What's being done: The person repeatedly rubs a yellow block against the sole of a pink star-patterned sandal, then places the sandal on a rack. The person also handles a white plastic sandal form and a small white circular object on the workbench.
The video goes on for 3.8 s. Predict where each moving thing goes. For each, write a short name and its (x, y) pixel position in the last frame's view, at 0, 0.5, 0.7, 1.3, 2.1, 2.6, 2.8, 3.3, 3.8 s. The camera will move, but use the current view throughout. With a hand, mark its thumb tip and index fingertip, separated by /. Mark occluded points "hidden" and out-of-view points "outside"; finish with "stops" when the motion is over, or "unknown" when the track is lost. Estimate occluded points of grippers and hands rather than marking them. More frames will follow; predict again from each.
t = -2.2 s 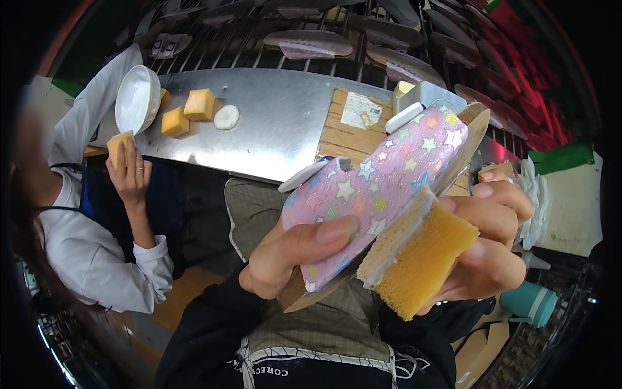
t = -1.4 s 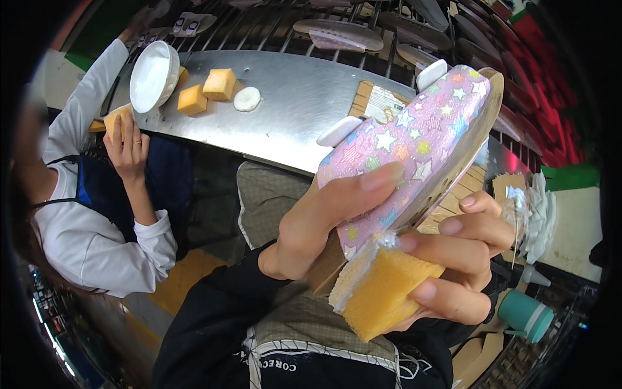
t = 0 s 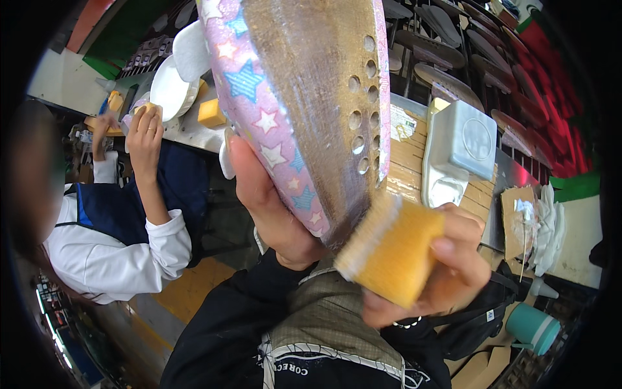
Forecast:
yellow sponge block: (391, 249) (386, 257) (397, 230) (427, 243) (457, 234) (462, 240) (464, 249) (413, 281) (371, 299)
pink star-patterned sandal: (301, 107) (253, 114) (241, 113) (293, 118) (345, 171) (396, 222) (391, 230) (389, 228) (370, 194)
left hand: (211, 167)/(261, 101) (173, 192)/(204, 112) (176, 193)/(205, 114) (170, 161)/(265, 59) (269, 107)/(332, 95) (360, 174)/(378, 204) (388, 184)/(377, 219) (400, 160)/(384, 205) (381, 96)/(415, 77)
right hand: (330, 321)/(417, 247) (344, 299)/(432, 245) (367, 255)/(434, 213) (408, 255)/(446, 239) (448, 270)/(484, 215) (424, 268)/(519, 227) (408, 288)/(528, 244) (373, 281)/(466, 268) (345, 317)/(414, 290)

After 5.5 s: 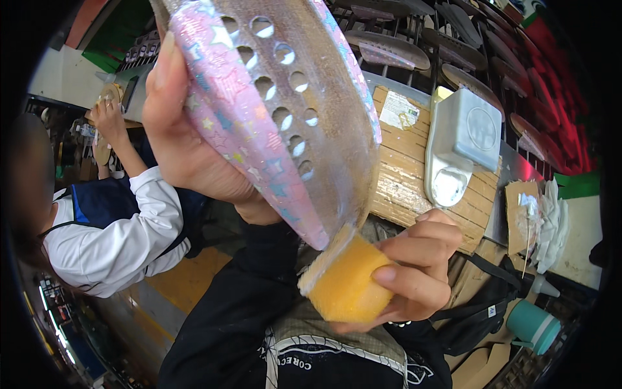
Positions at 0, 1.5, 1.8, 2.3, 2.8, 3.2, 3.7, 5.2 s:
yellow sponge block: (348, 276) (416, 203) (369, 180) (502, 216) (505, 207) (510, 197) (520, 208) (469, 221)
pink star-patterned sandal: (277, 112) (264, 95) (281, 95) (297, 75) (274, 82) (235, 5) (299, 40) (302, 33)
pink star-patterned sandal: outside outside outside outside outside outside outside (377, 97)
left hand: (147, 85)/(183, 12) (159, 100)/(198, 52) (196, 47)/(252, 14) (231, 63)/(242, 58) (233, 68)/(279, 44) (202, 18)/(215, 14) (281, 46)/(273, 50) (297, 117)/(296, 98)
right hand: (316, 321)/(388, 269) (383, 247)/(461, 186) (345, 203)/(395, 160) (505, 234)/(523, 210) (508, 226)/(524, 213) (507, 216)/(530, 214) (516, 222)/(536, 220) (458, 231)/(477, 220)

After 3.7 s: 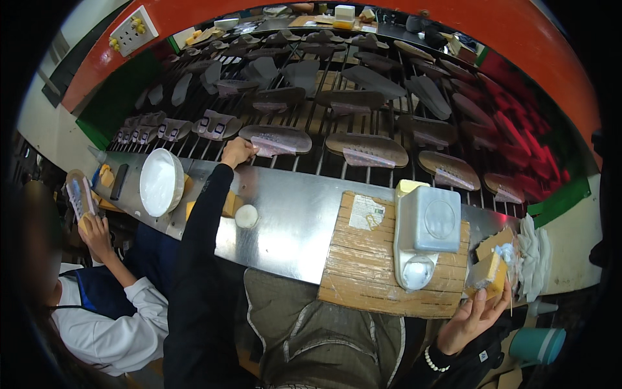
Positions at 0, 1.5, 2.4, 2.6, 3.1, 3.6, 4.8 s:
yellow sponge block: (488, 276) (443, 298) (425, 292) (443, 292) (399, 349) (398, 350) (329, 381)
pink star-patterned sandal: (275, 140) (275, 173) stops
pink star-patterned sandal: (217, 124) (305, 243) (252, 231) (303, 264) (344, 312) (343, 334) (323, 320)
left hand: (259, 151)/(252, 154) (279, 243)/(276, 222) (202, 229)/(247, 199) (227, 268)/(273, 239) (241, 328)/(296, 303) (273, 327)/(333, 301) (283, 317)/(347, 292)
right hand: (483, 292)/(506, 278) (434, 307)/(449, 296) (412, 295)/(432, 284) (452, 297)/(454, 280) (377, 364)/(437, 326) (362, 371)/(441, 349) outside/(353, 387)

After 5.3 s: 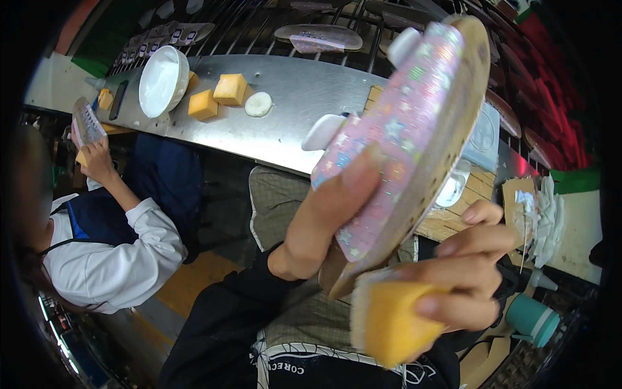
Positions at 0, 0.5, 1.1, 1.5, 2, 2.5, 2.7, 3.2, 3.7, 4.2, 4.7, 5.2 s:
yellow sponge block: (397, 317) (415, 212) (405, 263) (416, 240) (425, 221) (453, 228) (452, 212) (451, 209) (439, 229) (478, 267) (421, 310) (382, 347)
pink star-patterned sandal: (406, 156) (329, 109) (284, 109) (235, 104) (215, 106) (286, 80) (312, 34) (247, 143) (366, 217) (388, 279) (386, 267) (377, 239)
left hand: (306, 160)/(380, 125) (236, 153)/(298, 106) (203, 157)/(260, 102) (150, 152)/(200, 77) (123, 142)/(171, 56) (142, 151)/(249, 31) (146, 152)/(271, 14) (130, 113)/(185, 59) (323, 144)/(348, 178) (398, 219)/(437, 211) (442, 175)/(474, 142) (410, 92)/(442, 67)
right hand: (382, 331)/(423, 298) (371, 273)/(468, 205) (339, 338)/(434, 256) (363, 285)/(442, 236) (380, 268)/(456, 202) (435, 235)/(469, 224) (444, 219)/(468, 211) (444, 212)/(464, 205) (396, 290)/(500, 231) (399, 322)/(539, 270) (366, 307)/(480, 303) (345, 356)/(430, 353)

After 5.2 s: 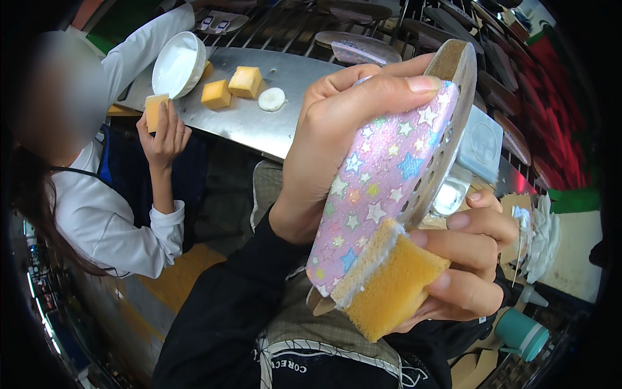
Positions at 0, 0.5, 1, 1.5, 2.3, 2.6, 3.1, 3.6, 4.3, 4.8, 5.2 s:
yellow sponge block: (391, 280) (380, 305) (386, 185) (369, 250) (406, 209) (394, 224) (406, 146) (496, 223) (524, 238) (523, 254) (516, 255)
pink star-patterned sandal: (391, 180) (379, 151) (343, 116) (302, 111) (219, 105) (236, 103) (317, 81) outside (286, 15) (308, 22) (308, 22)
left hand: (415, 82)/(439, 73) (374, 43)/(395, 48) (296, 31)/(326, 24) (204, 48)/(235, 22) (116, 96)/(143, 47) (105, 104)/(133, 48) (204, 62)/outside (166, 24)/(174, 15) (262, 24)/(263, 23) (331, 74)/(357, 51) (349, 231)/(351, 230)
right hand: (356, 293)/(432, 285) (363, 324)/(409, 291) (354, 249)/(426, 186) (334, 305)/(384, 253) (368, 243)/(436, 200) (357, 257)/(425, 226) (374, 186)/(447, 145) (484, 235)/(504, 218) (517, 250)/(533, 247) (521, 280)/(524, 250) (505, 262)/(519, 253)

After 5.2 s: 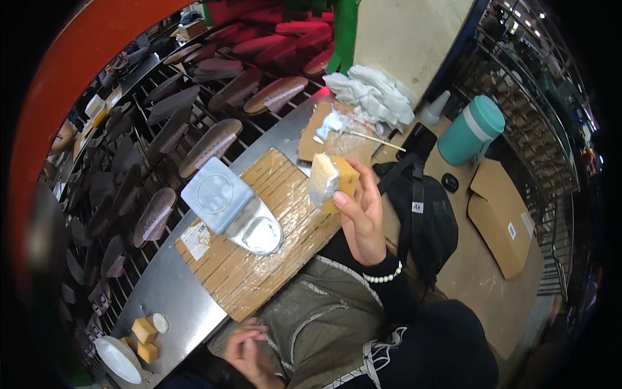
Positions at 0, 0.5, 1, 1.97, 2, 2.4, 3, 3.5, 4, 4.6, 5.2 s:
yellow sponge block: (333, 182) (280, 177) (277, 181) (290, 265) (287, 262) (295, 240) (288, 229) (313, 179) (281, 182) stops
left hand: (246, 338)/(253, 331) (312, 322)/(301, 315) (323, 324)/(316, 321) (340, 332)/(334, 333) (339, 331)/(334, 332) (337, 332)/(334, 333) (320, 313)/(315, 309) (294, 304)/(285, 296) (281, 295)/(274, 290) (259, 310)/(255, 301) (269, 300)/(265, 297)
right hand: (335, 199)/(346, 162) (285, 193)/(294, 166) (320, 188)/(327, 178) (304, 271)/(291, 256) (301, 273)/(289, 260) (308, 247)/(296, 242) (292, 242)/(290, 223) (304, 195)/(324, 164) (294, 197)/(308, 177) (273, 322)/(264, 314) (270, 289)/(269, 293)

